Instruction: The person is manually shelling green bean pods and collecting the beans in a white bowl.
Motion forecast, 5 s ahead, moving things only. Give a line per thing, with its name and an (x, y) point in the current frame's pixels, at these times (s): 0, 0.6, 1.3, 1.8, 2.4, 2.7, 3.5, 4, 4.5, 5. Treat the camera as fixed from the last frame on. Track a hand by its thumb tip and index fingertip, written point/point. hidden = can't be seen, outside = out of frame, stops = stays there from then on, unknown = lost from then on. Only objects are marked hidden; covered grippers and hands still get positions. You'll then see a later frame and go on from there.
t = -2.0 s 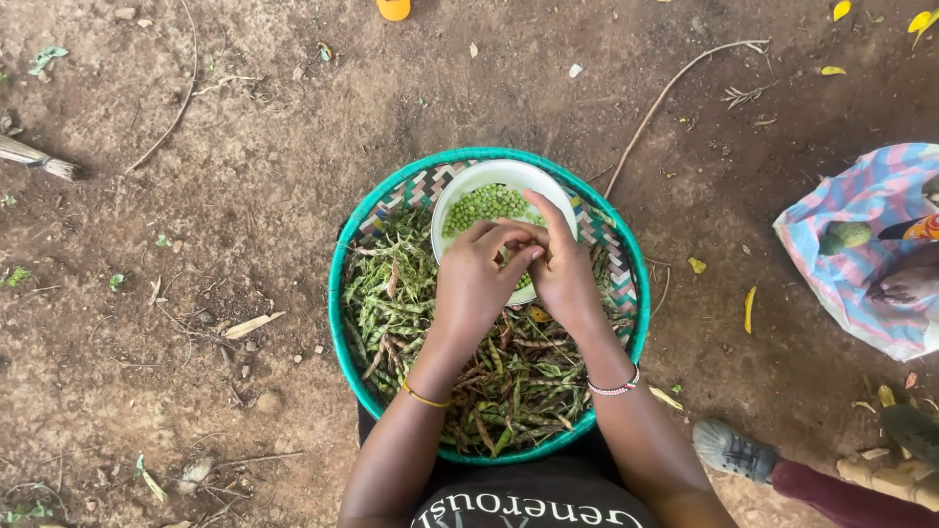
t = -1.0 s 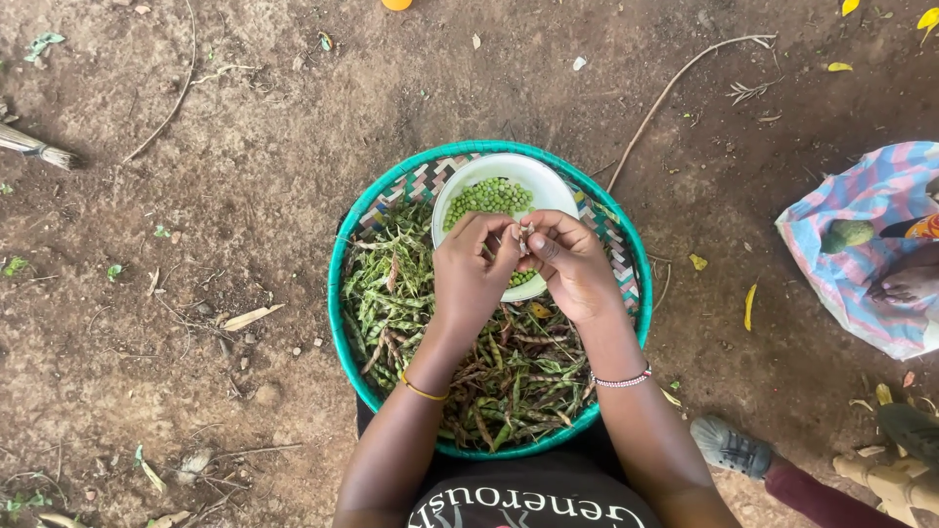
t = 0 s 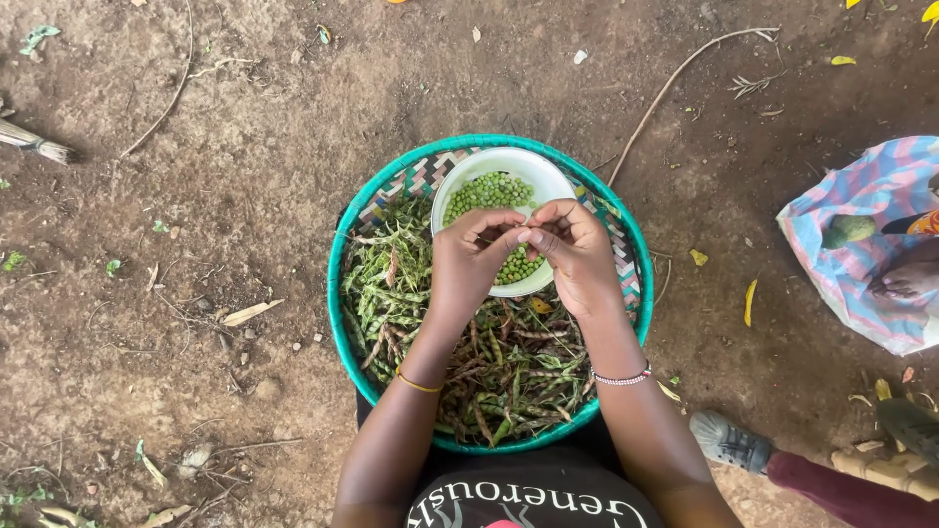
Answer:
brownish bean pod: (525, 224) (540, 217) (548, 224) (533, 219) (535, 219) (548, 216) hidden hidden hidden hidden
left hand: (530, 229)/(521, 218) (508, 227)/(517, 214) (517, 246)/(521, 242) (504, 225)/(512, 210) (503, 223)/(502, 221) (516, 247)/(506, 231) (506, 245)/(505, 244) (513, 249)/(502, 247) stops
right hand: (528, 230)/(538, 220) (550, 219)/(543, 197) (548, 214)/(547, 212) (546, 221)/(535, 210) (547, 219)/(530, 215) (545, 221)/(534, 203) (566, 290)/(545, 282) (548, 349)/(545, 335) (525, 404)/(506, 384) (569, 371)/(569, 360)

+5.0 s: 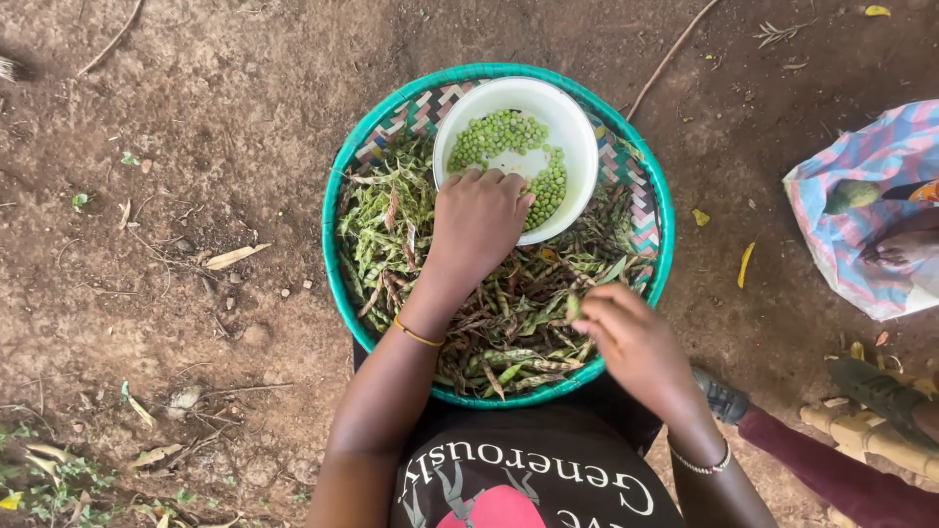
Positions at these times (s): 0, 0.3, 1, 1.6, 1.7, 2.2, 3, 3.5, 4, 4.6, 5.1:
small bunch of green bean pods: (574, 307) (581, 259) (593, 297) (618, 305) (622, 307) (644, 314) (619, 296) (603, 284) (528, 175) (553, 183) (586, 162)
left hand: (529, 194)/(514, 193) (530, 194)/(513, 196) (528, 195)/(512, 193) (532, 195)/(515, 195) (530, 193)/(515, 193) (528, 197)/(513, 194) (528, 195)/(514, 195) (527, 195)/(519, 190) (512, 163)/(526, 143) (521, 161)/(520, 149) (534, 168)/(531, 152)
right hand: (578, 326)/(579, 316) (571, 304)/(582, 268) (582, 303)/(582, 296) (548, 371)/(556, 356) (562, 362)/(551, 346) (636, 334)/(616, 332) (561, 336)/(556, 313) (611, 275)/(584, 280) (529, 159)/(518, 161) (526, 182)/(523, 190) (558, 167)/(560, 160)

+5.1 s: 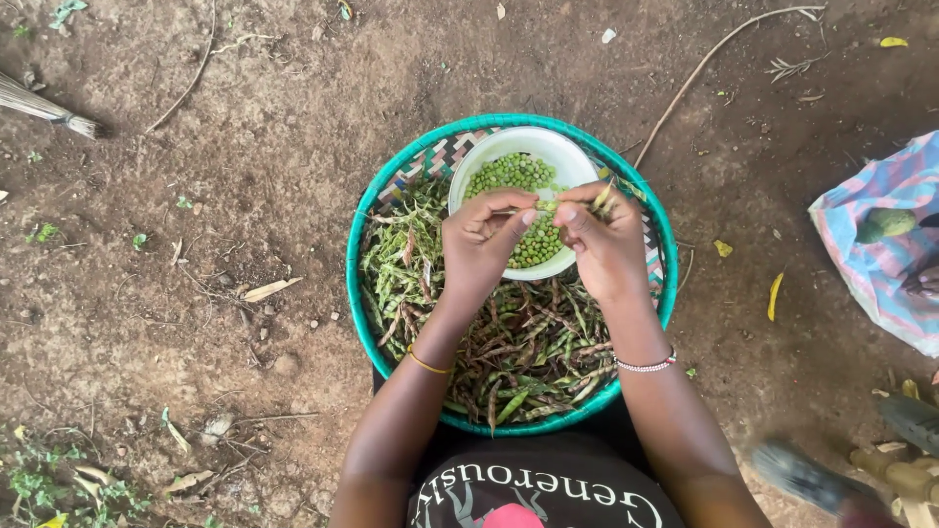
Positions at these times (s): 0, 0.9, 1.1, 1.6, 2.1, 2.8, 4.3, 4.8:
small bunch of green bean pods: (584, 202) (578, 209) (579, 210) (565, 207) (563, 218) (557, 194) (571, 201) (577, 196)
left hand: (535, 208)/(532, 195) (538, 219)/(546, 214) (538, 217)/(544, 216) (517, 199)/(529, 206) (515, 203)/(529, 214) (533, 199)/(537, 198) (534, 209)/(527, 196) (532, 205)/(534, 191)
right hand: (558, 207)/(561, 201) (565, 221)/(549, 195) (543, 220)/(546, 210) (538, 220)/(536, 204) (522, 216)/(538, 201) (555, 190)/(540, 196) (549, 204)/(552, 199) (561, 194)/(564, 189)

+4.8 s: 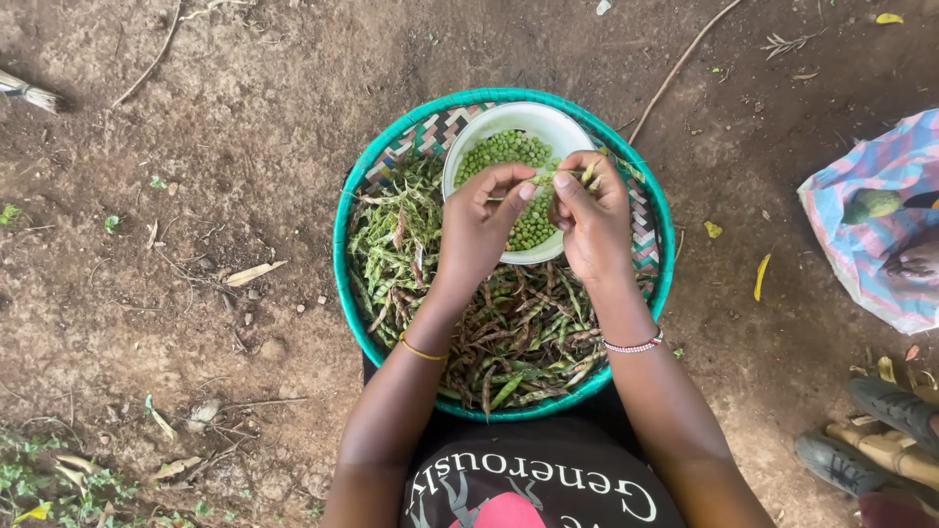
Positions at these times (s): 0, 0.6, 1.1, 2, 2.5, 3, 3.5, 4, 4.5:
small bunch of green bean pods: (575, 176) (572, 187) (563, 196) (568, 192) (570, 193) (565, 188) (569, 188) (544, 191) (567, 200)
green bean pod: hidden hidden hidden hidden hidden hidden hidden (530, 176) (480, 192)
left hand: (529, 186)/(530, 171) (522, 179)/(534, 213) (528, 186)/(536, 221) (524, 187)/(534, 181) (530, 191)/(541, 197) (523, 181)/(534, 184) (516, 180)/(530, 181) (532, 187)/(536, 163) (506, 182)/(512, 174)
right hand: (558, 174)/(561, 169) (542, 191)/(541, 188) (548, 195)/(543, 202) (560, 184)/(556, 195) (553, 184)/(543, 202) (542, 194)/(541, 198) (532, 199)/(538, 192) (516, 200)/(509, 198) (549, 217)/(530, 182)

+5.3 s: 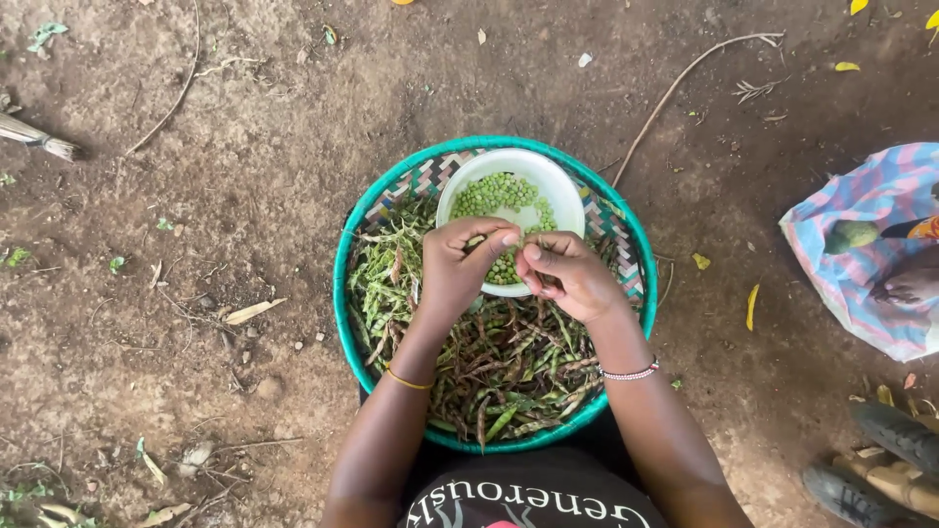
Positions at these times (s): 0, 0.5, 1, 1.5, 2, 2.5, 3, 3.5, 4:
small bunch of green bean pods: (540, 257) (543, 245) (550, 246) (546, 251) (542, 256) (538, 261) (555, 242) (561, 236) (570, 238)
green bean pod: (496, 238) (505, 235) (513, 233) (515, 224) (498, 217) (495, 221) (489, 222) hidden hidden
right hand: (525, 244)/(520, 269) (523, 233)/(510, 240) (530, 236)/(523, 253) (524, 238)/(527, 264) (539, 231)/(522, 222) (521, 234)/(516, 246) (553, 238)/(532, 230) (531, 230)/(529, 221) (538, 232)/(537, 222)

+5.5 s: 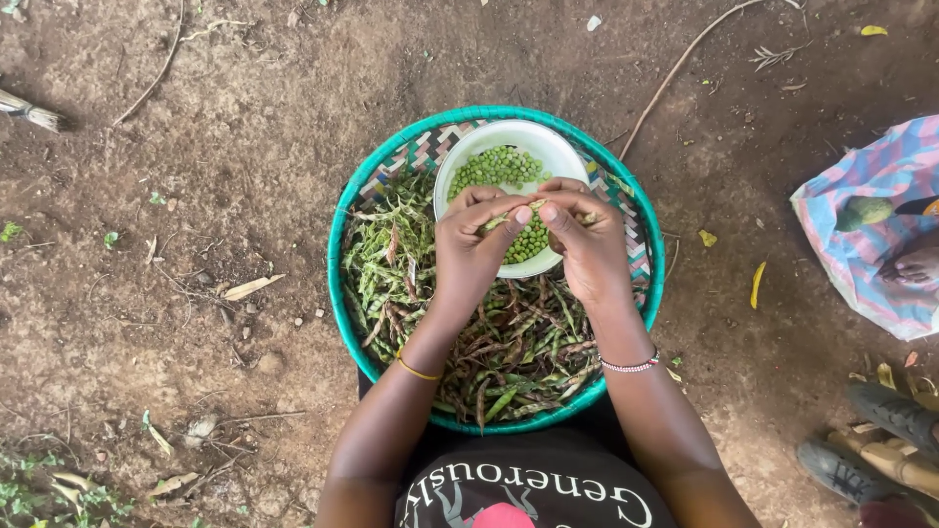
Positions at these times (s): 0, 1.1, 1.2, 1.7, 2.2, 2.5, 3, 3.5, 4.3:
small bunch of green bean pods: (575, 217) (570, 218) (582, 213) (579, 220) (569, 217) (568, 198) (575, 200) (571, 206) (571, 216)
left hand: (525, 210)/(528, 197) (488, 199)/(505, 203) (475, 196)/(495, 196) (509, 201)/(517, 196) (517, 203)/(525, 198) (500, 204)/(516, 198) (531, 223)/(528, 207) (519, 202)/(530, 204) (528, 204)/(534, 205)
right hand: (547, 203)/(535, 194) (538, 212)/(530, 213) (556, 201)/(545, 200) (537, 206)/(540, 209) (546, 200)/(534, 207) (554, 195)/(537, 187) (554, 197)/(555, 195) (540, 214)/(545, 201) (535, 215)/(552, 207)

